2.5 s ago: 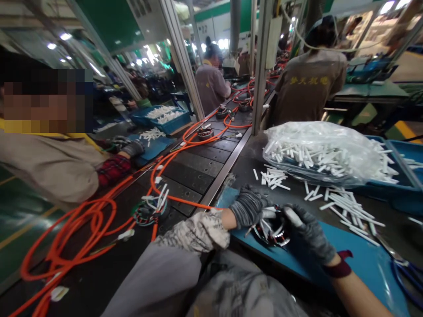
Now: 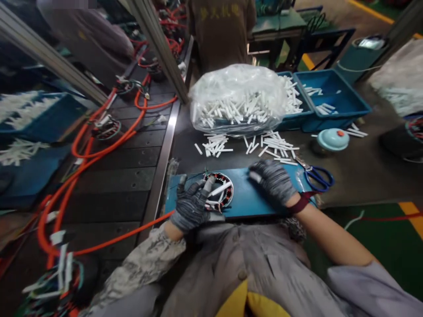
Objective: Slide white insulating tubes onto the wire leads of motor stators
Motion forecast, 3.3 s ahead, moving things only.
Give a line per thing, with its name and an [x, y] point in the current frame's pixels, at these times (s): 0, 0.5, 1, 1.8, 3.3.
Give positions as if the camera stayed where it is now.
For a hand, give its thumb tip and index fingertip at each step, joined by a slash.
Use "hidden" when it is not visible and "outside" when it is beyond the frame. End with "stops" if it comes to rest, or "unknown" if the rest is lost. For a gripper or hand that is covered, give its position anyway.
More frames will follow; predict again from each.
white insulating tube: hidden hidden [257, 176] [232, 190] [246, 182]
left hand: [221, 214]/[214, 178] [220, 223]/[216, 178] [225, 205]/[224, 188] [221, 206]/[225, 194] [245, 205]/[236, 183]
right hand: [249, 173]/[250, 171] [265, 158]/[267, 154] [255, 178]/[252, 174] [234, 186]/[234, 182] [278, 161]/[279, 158]

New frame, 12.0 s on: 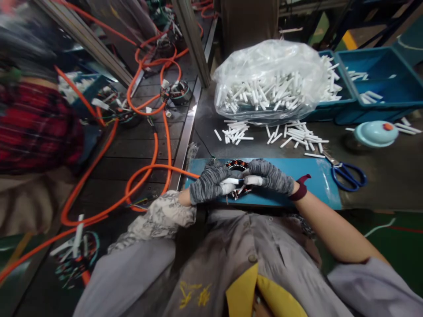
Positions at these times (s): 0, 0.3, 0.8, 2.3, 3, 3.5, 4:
white insulating tube: hidden hidden hidden [270, 179] [253, 187] [250, 187] [255, 188]
left hand: [234, 184]/[232, 181] [237, 178]/[237, 184] [241, 184]/[236, 179] [227, 190]/[233, 182] [227, 190]/[235, 182] [231, 192]/[240, 183] [232, 193]/[239, 184]
right hand: [243, 180]/[239, 181] [243, 182]/[241, 180] [252, 180]/[250, 174] [268, 179]/[265, 175] [252, 186]/[247, 186] [255, 189]/[251, 191] [265, 169]/[263, 171]

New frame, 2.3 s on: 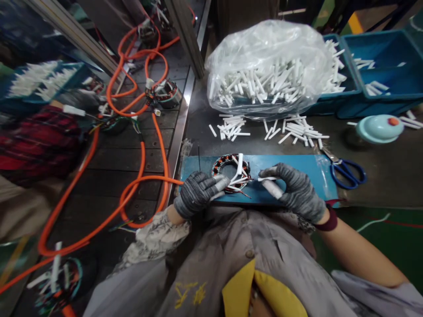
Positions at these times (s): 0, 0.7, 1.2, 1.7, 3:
white insulating tube: [266, 179] [249, 186] [246, 186] [251, 187] [255, 171]
left hand: [222, 189]/[228, 181] [223, 189]/[231, 181] [227, 191]/[236, 181] [228, 192]/[235, 183] [231, 185]/[235, 181]
right hand: [265, 179]/[261, 175] [248, 185]/[243, 185] [251, 189]/[247, 190] [262, 168]/[260, 169] [247, 176]/[241, 194]

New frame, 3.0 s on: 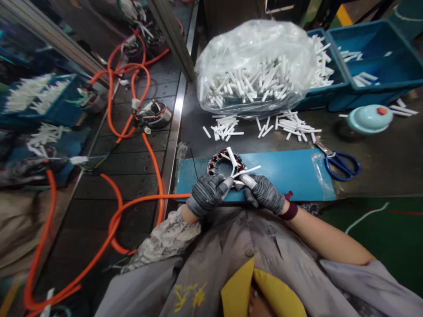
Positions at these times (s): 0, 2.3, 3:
motor stator with orange cable: hidden [155, 162] [234, 178]
left hand: [227, 185]/[231, 181] [167, 165]/[158, 164] [212, 187]/[207, 146]
right hand: [241, 175]/[238, 194] [273, 177]/[269, 173] [245, 190]/[231, 182]

